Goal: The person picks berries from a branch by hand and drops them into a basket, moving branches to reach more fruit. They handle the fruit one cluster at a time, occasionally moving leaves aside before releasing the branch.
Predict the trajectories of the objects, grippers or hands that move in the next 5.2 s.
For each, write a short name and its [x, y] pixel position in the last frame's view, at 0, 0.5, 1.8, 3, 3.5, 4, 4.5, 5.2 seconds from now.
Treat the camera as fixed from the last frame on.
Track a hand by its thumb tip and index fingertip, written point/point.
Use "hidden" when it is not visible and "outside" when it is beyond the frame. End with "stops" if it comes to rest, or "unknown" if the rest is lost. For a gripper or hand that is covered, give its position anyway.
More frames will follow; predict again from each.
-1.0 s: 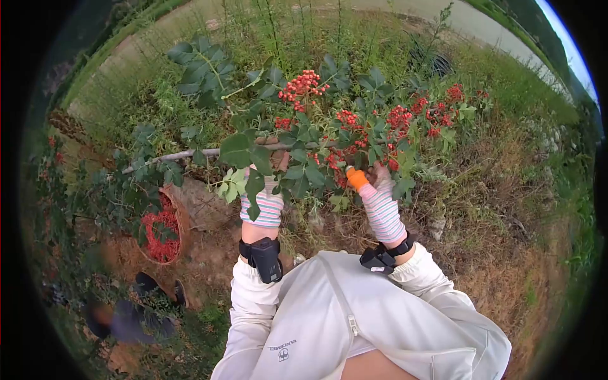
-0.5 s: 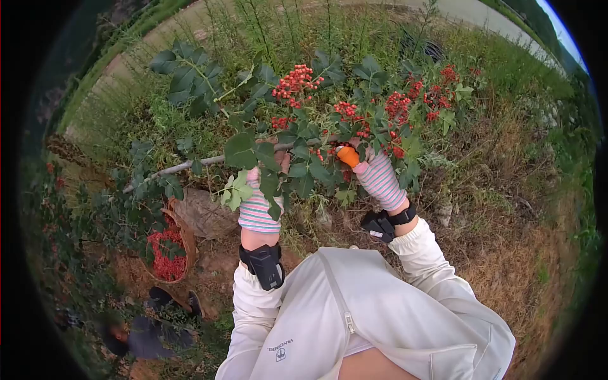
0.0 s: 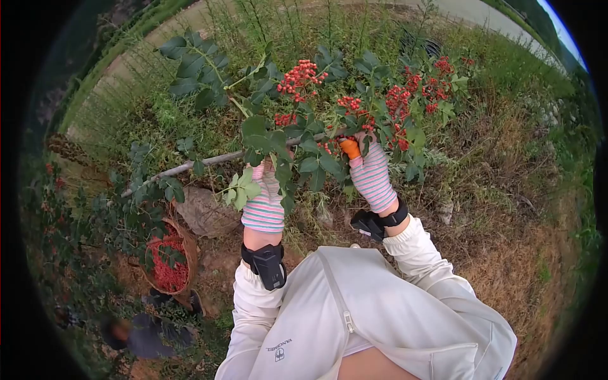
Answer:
leafy branch with red berries: [288, 142] [286, 144] [281, 142] [280, 133] [278, 143] [260, 153] [277, 190] [269, 216]
small red berry cluster: [336, 147] [349, 149] hidden hidden hidden hidden hidden hidden
left hand: [278, 206]/[278, 199] [280, 193]/[281, 184] [261, 160]/[268, 150] [264, 145]/[281, 141] [269, 144]/[283, 141] [254, 152]/[266, 145] [264, 193]/[266, 182] [249, 207]/[257, 204]
right hand: [350, 150]/[354, 143] [360, 159]/[357, 148] [360, 150]/[341, 144] [256, 246]/[248, 250] [200, 244]/[198, 247] [352, 191]/[343, 182] [348, 102]/[337, 111] [343, 138]/[330, 149]

